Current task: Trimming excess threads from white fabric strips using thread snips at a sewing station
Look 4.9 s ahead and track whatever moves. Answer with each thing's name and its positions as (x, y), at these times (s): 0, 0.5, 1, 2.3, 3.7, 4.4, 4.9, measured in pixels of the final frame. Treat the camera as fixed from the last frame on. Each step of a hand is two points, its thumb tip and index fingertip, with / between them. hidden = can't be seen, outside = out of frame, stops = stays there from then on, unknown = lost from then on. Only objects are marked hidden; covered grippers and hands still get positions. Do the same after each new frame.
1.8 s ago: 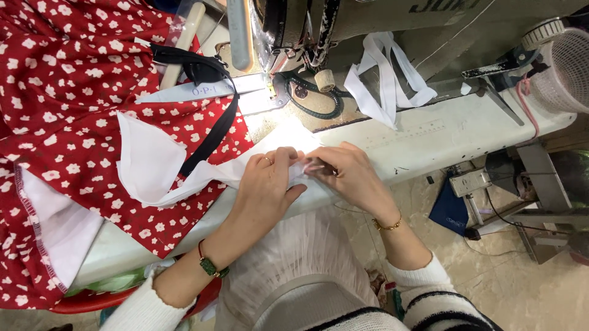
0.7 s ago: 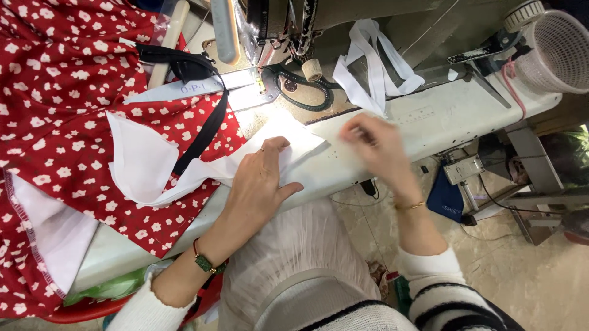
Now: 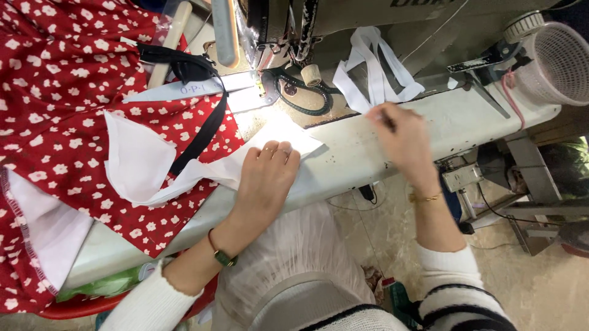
metal thread snips: (387, 121) (342, 143) (341, 140) (388, 123) (374, 108) (288, 139) (284, 140)
long white fabric strip: (201, 170) (200, 174) (205, 139) outside (56, 175) (113, 168) (115, 168)
long white fabric strip: hidden hidden (246, 163) (286, 169) (326, 124) (340, 100) (335, 98)
left hand: (294, 164)/(290, 154) (295, 155)/(288, 159) (187, 130)/(192, 130) outside (220, 153)/(224, 164) (266, 129)/(270, 132) (266, 131)/(270, 131)
right hand: (369, 119)/(368, 117) (317, 147)/(316, 143) (322, 134)/(315, 132) (375, 121)/(373, 126) (363, 103)/(368, 109) (288, 149)/(273, 128) (283, 146)/(271, 129)

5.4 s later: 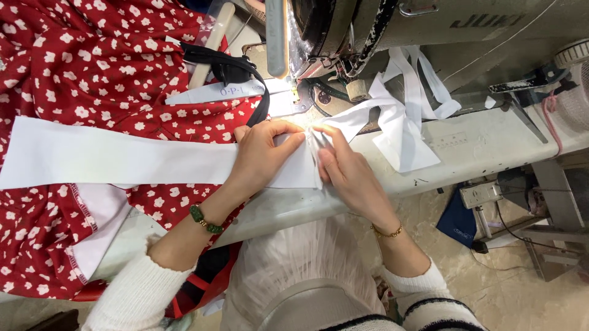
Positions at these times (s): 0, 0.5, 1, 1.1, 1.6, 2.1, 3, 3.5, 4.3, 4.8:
metal thread snips: (323, 143) (341, 141) (351, 146) (342, 151) (367, 134) (367, 148) (339, 158) (345, 128) (334, 140) (321, 139)
long white fabric strip: (156, 162) (158, 161) (171, 161) (170, 158) (174, 161) (172, 164) (162, 172) (164, 172) (160, 169) (158, 170)
long white fabric strip: (379, 109) (384, 111) (392, 115) (392, 115) (393, 117) (390, 119) (385, 126) (383, 124) (379, 119) (377, 114)
left hand: (305, 136)/(308, 137) (316, 163)/(303, 122) (342, 186)/(324, 143) (328, 176)/(316, 148) (324, 179)/(336, 166) (320, 150)/(319, 150) (301, 126)/(300, 131) (306, 129)/(311, 128) (301, 129)/(304, 128) (303, 128)/(306, 123)
right hand: (324, 149)/(315, 130) (329, 145)/(332, 146) (335, 142)/(354, 162) (327, 147)/(346, 168) (348, 133)/(371, 155) (340, 151)/(341, 158) (307, 146)/(310, 139) (314, 131)/(317, 121) (336, 148)/(324, 127) (318, 143)/(309, 120)

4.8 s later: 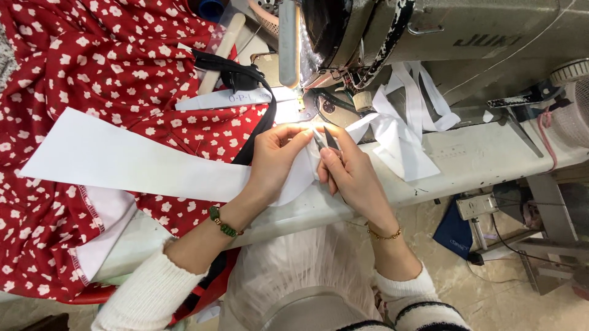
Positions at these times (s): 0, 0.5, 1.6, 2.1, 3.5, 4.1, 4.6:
metal thread snips: (328, 146) (326, 144) (332, 145) (329, 143) (376, 130) (378, 138) (406, 121)
long white fabric strip: (168, 171) (167, 171) (169, 170) (167, 169) (182, 182) (190, 188) (196, 187)
long white fabric strip: (383, 123) (382, 123) (382, 122) (380, 121) (384, 113) (370, 122) (386, 112)
left hand: (310, 134)/(313, 130) (310, 134)/(311, 127) (312, 135)/(318, 134) (312, 135)/(317, 135) (273, 154)/(267, 132) (342, 153)/(336, 153) (337, 178)/(336, 173)
right hand: (325, 150)/(316, 127) (323, 148)/(315, 125) (320, 150)/(328, 134) (323, 146)/(325, 138) (363, 133)/(371, 135) (367, 134)/(372, 139) (392, 113)/(400, 126)

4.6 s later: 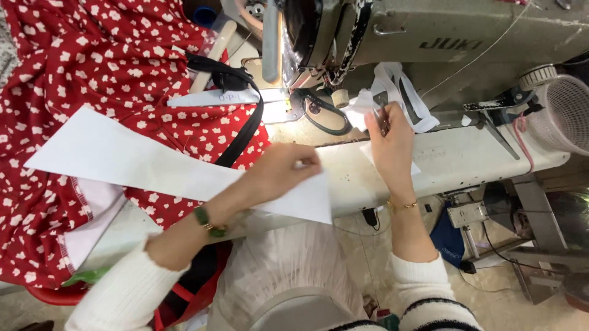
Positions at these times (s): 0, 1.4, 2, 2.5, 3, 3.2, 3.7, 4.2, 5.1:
metal thread snips: (383, 119) (338, 138) (339, 138) (403, 156) (412, 154) (405, 138) (408, 149) stops
long white fabric strip: (182, 174) (165, 171) stops
long white fabric strip: (366, 112) (364, 135) (368, 135) (290, 130) (252, 152) (254, 153) (254, 149) (266, 109) (275, 109)
left hand: (319, 172)/(319, 168) (312, 138)/(311, 133) (312, 142)/(314, 137) (212, 108)/(212, 103) (138, 100)/(135, 107) (132, 105)/(132, 111) (139, 101)/(135, 106) (172, 18)/(166, 19) (175, 34)/(169, 40)
right hand: (371, 112)/(379, 125) (314, 133)/(330, 144) (323, 127)/(327, 136) (389, 149)/(394, 143) (395, 154)/(405, 139) (396, 143)/(405, 126) (306, 171)/(298, 147) (334, 151)/(341, 134) (372, 136)/(377, 133)

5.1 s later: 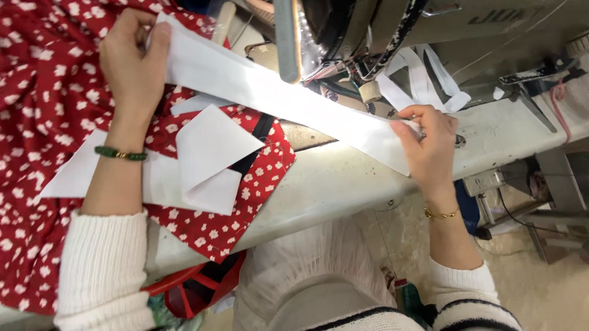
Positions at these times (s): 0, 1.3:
long white fabric strip: (285, 101) (278, 169)
left hand: (163, 23)/(157, 30) (187, 162)/(179, 139)
right hand: (396, 123)/(401, 119) (376, 171)/(385, 156)

